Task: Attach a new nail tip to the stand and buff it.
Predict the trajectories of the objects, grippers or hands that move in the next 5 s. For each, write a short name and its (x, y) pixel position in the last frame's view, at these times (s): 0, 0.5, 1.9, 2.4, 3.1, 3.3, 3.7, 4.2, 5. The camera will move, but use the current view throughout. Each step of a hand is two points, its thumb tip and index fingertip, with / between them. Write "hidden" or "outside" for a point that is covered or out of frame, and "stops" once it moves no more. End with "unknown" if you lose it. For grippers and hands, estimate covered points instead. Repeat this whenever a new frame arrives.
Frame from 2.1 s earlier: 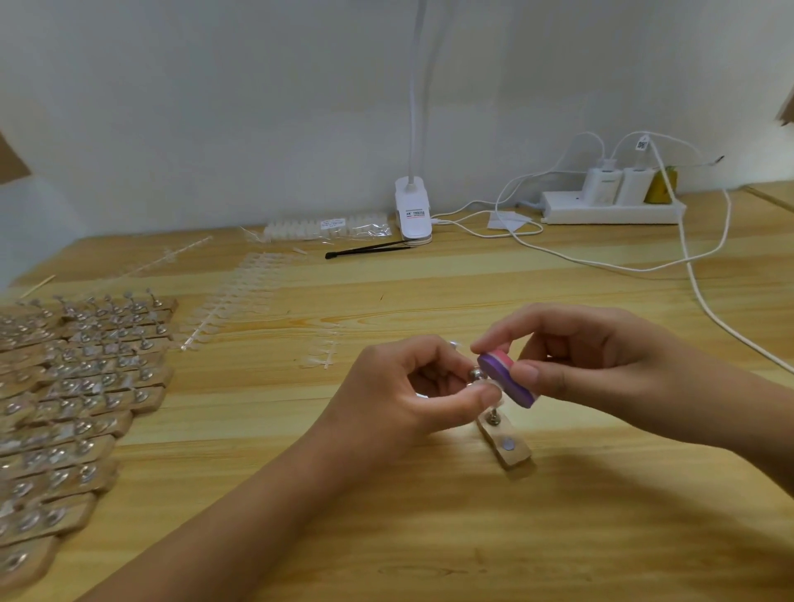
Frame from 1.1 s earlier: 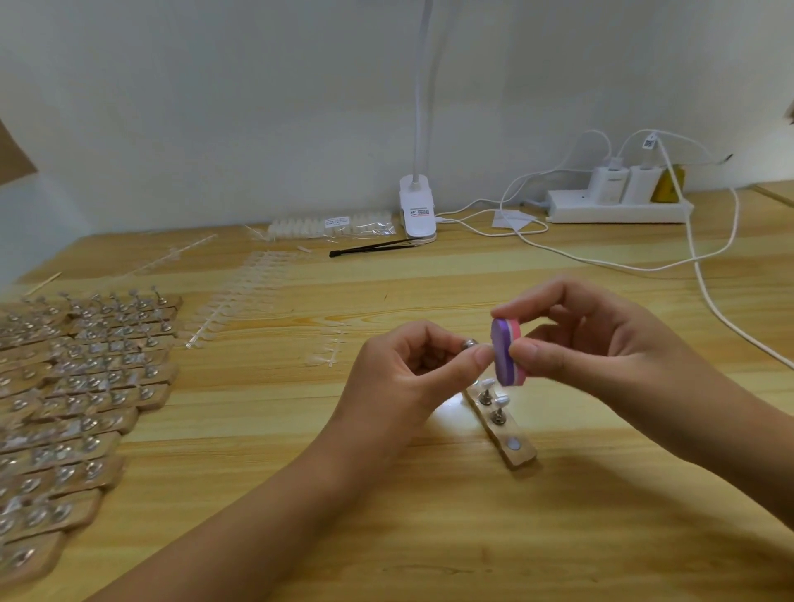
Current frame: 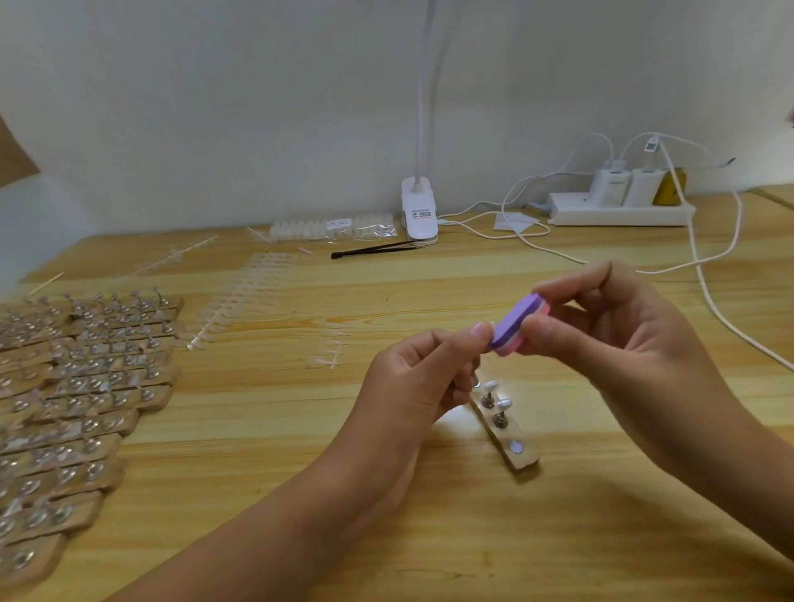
purple and pink nail buffer: (517, 324) (517, 339) (520, 361) (529, 373) (511, 398) (518, 395) (516, 376) (519, 369) (522, 359)
small metal stand with nail tip: hidden hidden (489, 369) (476, 360) (483, 383) (485, 390) (477, 363) (481, 360) hidden
left hand: (494, 332)/(492, 355) (516, 357)/(497, 374) (522, 383)/(494, 375) (512, 386)/(483, 377) (524, 433)/(502, 420) (508, 420)/(490, 406) (505, 385)/(480, 381) (519, 373)/(496, 374) (511, 354)/(500, 385)
right hand: (535, 349)/(533, 308) (540, 331)/(509, 305) (529, 349)/(496, 332) (535, 362)/(488, 344) (513, 382)/(472, 377) (516, 379)/(479, 373) (524, 370)/(499, 350) (521, 357)/(510, 340) (529, 344)/(532, 322)

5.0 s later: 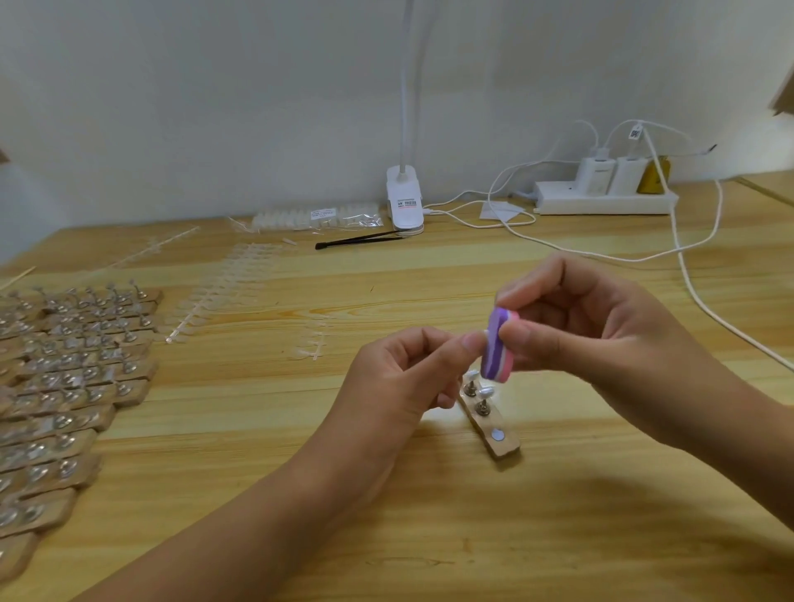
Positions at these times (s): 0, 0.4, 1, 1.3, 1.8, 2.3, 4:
purple and pink nail buffer: (499, 345) (483, 356) (511, 338) (511, 344) (505, 374) stops
small metal stand with nail tip: hidden hidden hidden hidden (465, 348) hidden (492, 425)
wooden strip with nail stands: (485, 412) (485, 412) (485, 412) (485, 412) (485, 412) (485, 412) (463, 395)
left hand: (489, 341)/(478, 372) (496, 330)/(487, 359) (486, 338)/(474, 357) (489, 352)/(477, 362) (489, 361)/(474, 367) (489, 350)/(483, 367) (364, 270)/(407, 307)
right hand: (506, 330)/(510, 308) (509, 347)/(512, 317) (524, 323)/(502, 302) (512, 327)/(492, 310) (522, 321)/(507, 308) (501, 347)/(479, 343) (479, 464)/(507, 422)

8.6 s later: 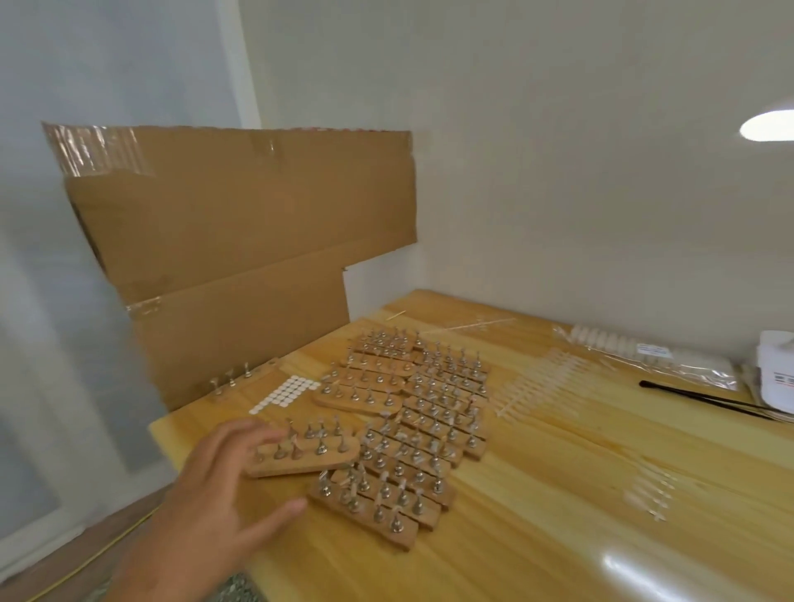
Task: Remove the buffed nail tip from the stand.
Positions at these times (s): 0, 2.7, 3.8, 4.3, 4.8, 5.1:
wooden strip with nail stands: (363, 511) hidden outside (529, 522) (422, 451) (422, 451)

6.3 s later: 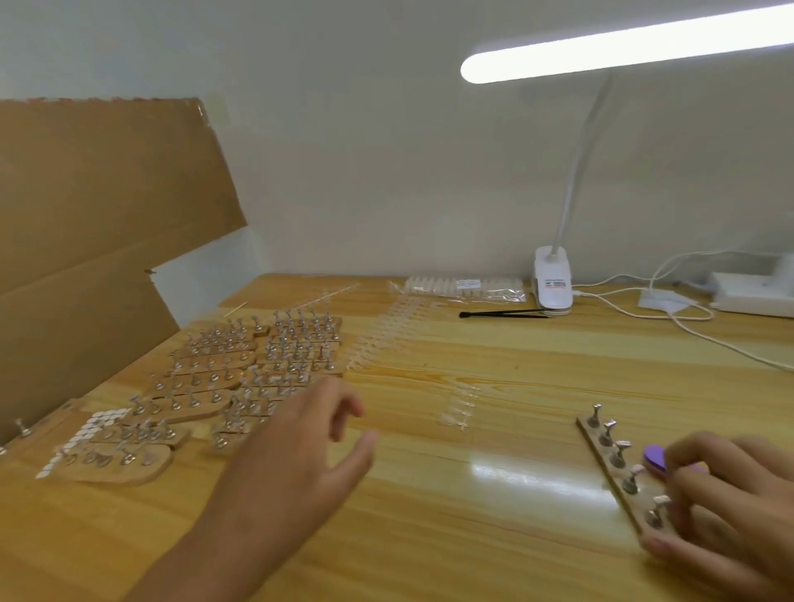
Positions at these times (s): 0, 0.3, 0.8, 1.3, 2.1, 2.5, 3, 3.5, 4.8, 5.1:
purple and pink nail buffer: (664, 460) (681, 468) (706, 398) stops
wooden strip with nail stands: (534, 460) (628, 475) (628, 475) (628, 475) (628, 475) (695, 560) (705, 573) (699, 571) (728, 578) (728, 578)
short clear sprue of nail tips: (460, 406) (470, 395) hidden hidden (550, 555) (550, 555) (550, 555) (550, 555) (598, 485) (603, 484)
clear nail tip: hidden hidden hidden hidden (712, 419) (681, 434) (677, 470) (669, 472) hidden hidden

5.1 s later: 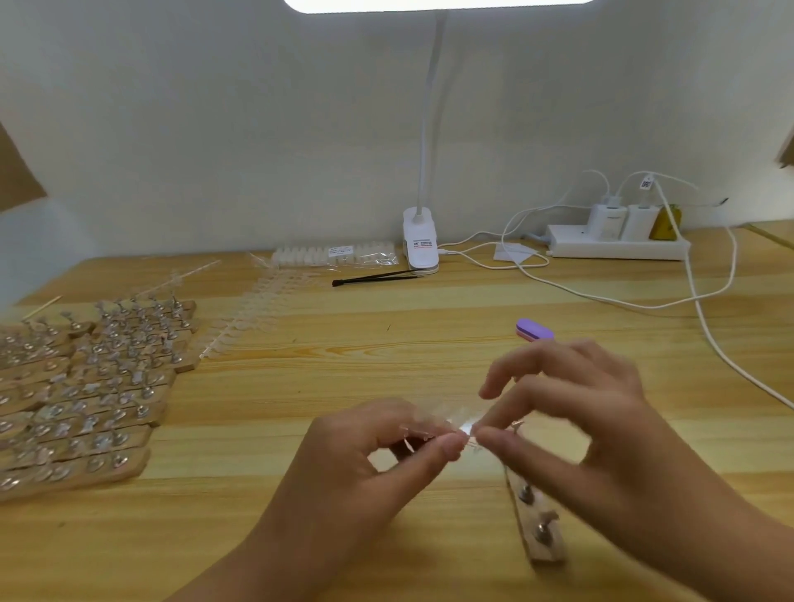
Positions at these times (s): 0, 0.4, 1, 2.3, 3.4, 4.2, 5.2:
short clear sprue of nail tips: (440, 428) (438, 417) (429, 407) (438, 406) (470, 420) (490, 463) (450, 402)
clear nail tip: (473, 429) (476, 414) (487, 425) (523, 440) (518, 415) (537, 400) (508, 409)
left hand: (468, 438)/(470, 447) (479, 448)/(487, 455) (448, 422)/(447, 457) (443, 410)/(453, 435) (478, 430)/(500, 447) (508, 480)/(517, 511) (454, 402)/(450, 430)
right hand: (464, 451)/(478, 455) (484, 412)/(498, 423) (503, 432)/(489, 426) (519, 442)/(526, 441) (517, 417)/(513, 433) (541, 415)/(533, 401) (519, 421)/(508, 410)

